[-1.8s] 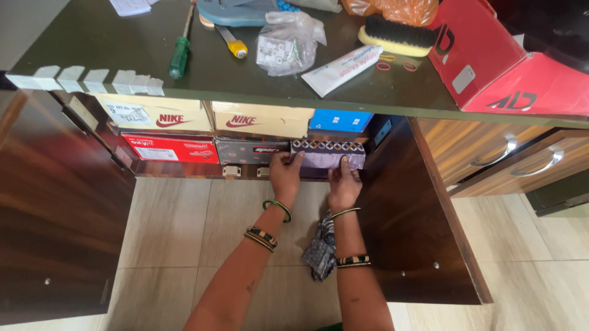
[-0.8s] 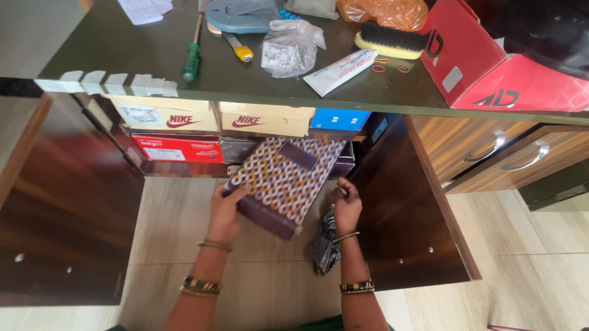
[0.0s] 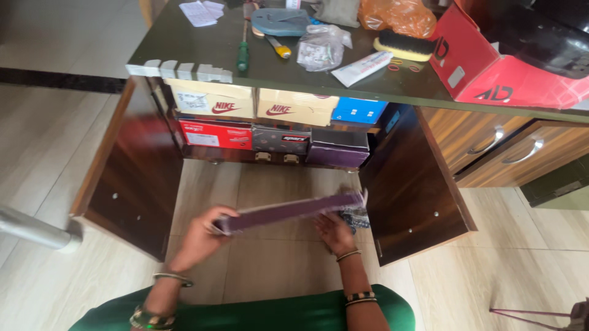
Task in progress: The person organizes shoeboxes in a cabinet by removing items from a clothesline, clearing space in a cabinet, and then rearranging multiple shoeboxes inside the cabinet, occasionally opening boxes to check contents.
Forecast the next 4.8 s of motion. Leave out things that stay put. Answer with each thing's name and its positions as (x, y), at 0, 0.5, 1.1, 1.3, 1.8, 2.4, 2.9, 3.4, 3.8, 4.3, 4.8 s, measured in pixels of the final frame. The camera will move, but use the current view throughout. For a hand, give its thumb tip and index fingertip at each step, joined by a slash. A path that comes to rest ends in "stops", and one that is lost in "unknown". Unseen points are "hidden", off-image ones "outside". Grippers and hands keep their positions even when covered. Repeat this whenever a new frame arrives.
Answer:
purple patterned shoebox lid: (290, 211) (265, 222) (259, 228) (222, 269) stops
purple shoebox base with white interior: (338, 150) (338, 150) (338, 150) (338, 163) (327, 212) (267, 230) (256, 224) (266, 216) (273, 227) (257, 213) (268, 224)
left hand: (235, 234)/(233, 215) (228, 251)/(246, 245) (226, 254)/(240, 236) (228, 255)/(240, 234) (237, 254)/(238, 231) (190, 204)/(204, 204) (212, 223)/(179, 196) (211, 213)/(177, 200) (225, 212)/(209, 189) (201, 209)/(199, 204) (215, 216)/(213, 215)
right hand: (330, 211)/(321, 212) (341, 190)/(347, 178) (334, 168)/(335, 158) (331, 194)/(333, 186) (318, 264)/(324, 254) (326, 279)/(319, 277) (336, 256)/(328, 256) (343, 259)/(332, 258) (342, 257)/(334, 258) (337, 223)/(326, 206) (326, 223)/(332, 214)

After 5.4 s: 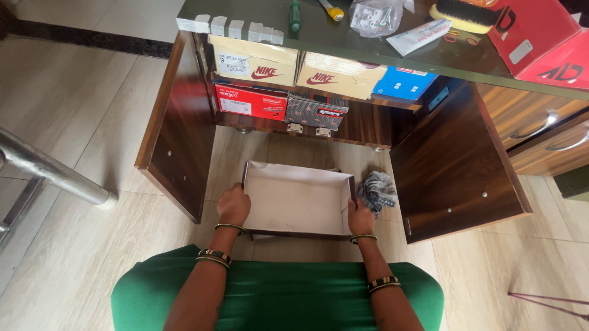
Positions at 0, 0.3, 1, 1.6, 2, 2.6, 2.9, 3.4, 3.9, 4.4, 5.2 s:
purple shoebox base with white interior: (298, 200) (297, 200) (286, 200) stops
black Sparx shoebox: (317, 112) (317, 112) (317, 112) (334, 118) (346, 121) (354, 123) (354, 143) (341, 139) (345, 139) (370, 167) (343, 199)
left hand: (245, 195)/(241, 192) (245, 191)/(241, 190) (253, 189)/(234, 162) (262, 186)/(251, 164) (264, 189)/(255, 168) (266, 189)/(257, 168) (269, 190)/(261, 168) (268, 200)/(259, 178) (269, 204)/(263, 182) (276, 206)/(270, 179) (306, 218)/(294, 185)
right hand: (350, 201)/(354, 201) (349, 202)/(354, 205) (341, 159)/(350, 153) (362, 116)/(367, 119) (387, 116)/(378, 119) (361, 121)/(347, 119) (364, 167)/(351, 163) (382, 171)/(385, 175) (371, 156)/(362, 156) (404, 195)/(390, 189) (392, 261)/(377, 242)

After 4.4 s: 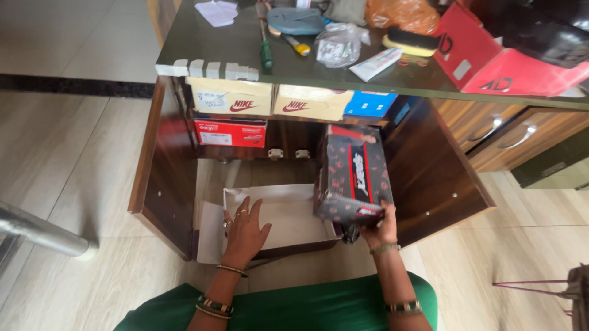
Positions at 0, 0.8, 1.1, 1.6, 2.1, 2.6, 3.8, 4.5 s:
black Sparx shoebox: (352, 177) (333, 211) (358, 200) (579, 219) (493, 241) (458, 262) stops
left hand: (269, 226)/(260, 200) (300, 232)/(284, 202) (301, 237)/(297, 206) (395, 264)/(392, 222) (395, 256)/(390, 220) (294, 234)/(286, 205) (253, 201)/(238, 185) (255, 205)/(240, 186)
right hand: (387, 198)/(374, 195) (385, 262)/(369, 246) (410, 263)/(388, 240) (578, 327)/(557, 281) (498, 291)/(491, 290) (486, 283)/(506, 284) (270, 125)/(263, 132) (263, 123)/(265, 124)

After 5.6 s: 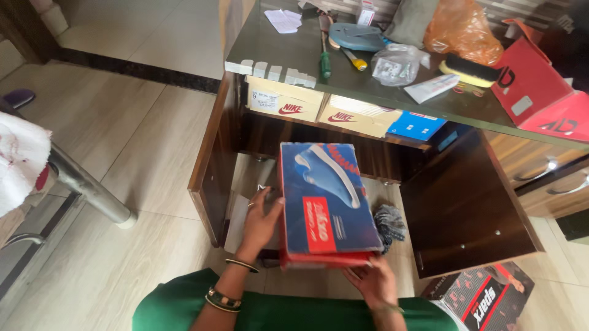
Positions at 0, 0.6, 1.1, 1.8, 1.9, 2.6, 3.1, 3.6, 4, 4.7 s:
red and blue Campus shoebox: (327, 204) (316, 166) (269, 34) (276, 74) (276, 74) (276, 74) (276, 74) (276, 74) hidden hidden
left hand: (285, 202)/(267, 186) (267, 211)/(264, 197) (273, 211)/(263, 201) (276, 225)/(259, 209) (276, 224)/(259, 208) (297, 240)/(296, 221) (294, 235)/(291, 216) (273, 232)/(254, 207) (333, 243)/(331, 219) outside
right hand: (373, 256)/(363, 249) (401, 238)/(380, 212) (330, 64)/(320, 67) (356, 226)/(370, 215) (355, 236)/(368, 229) (372, 237)/(375, 232) (375, 237)/(376, 233) (385, 237)/(385, 232) outside outside

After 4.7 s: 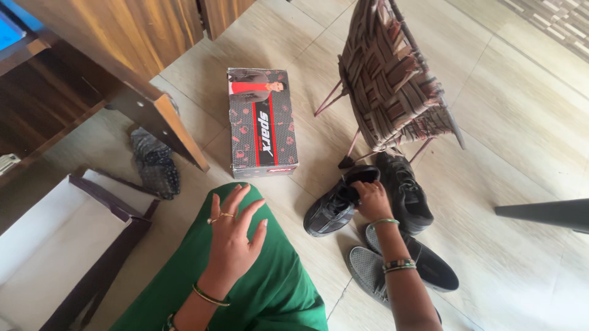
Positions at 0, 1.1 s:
black lace-up sneaker: (339, 202) (365, 214)
left hand: (264, 222)/(262, 201) (307, 223)/(303, 201)
right hand: (360, 205)/(353, 183) (365, 231)/(366, 241)

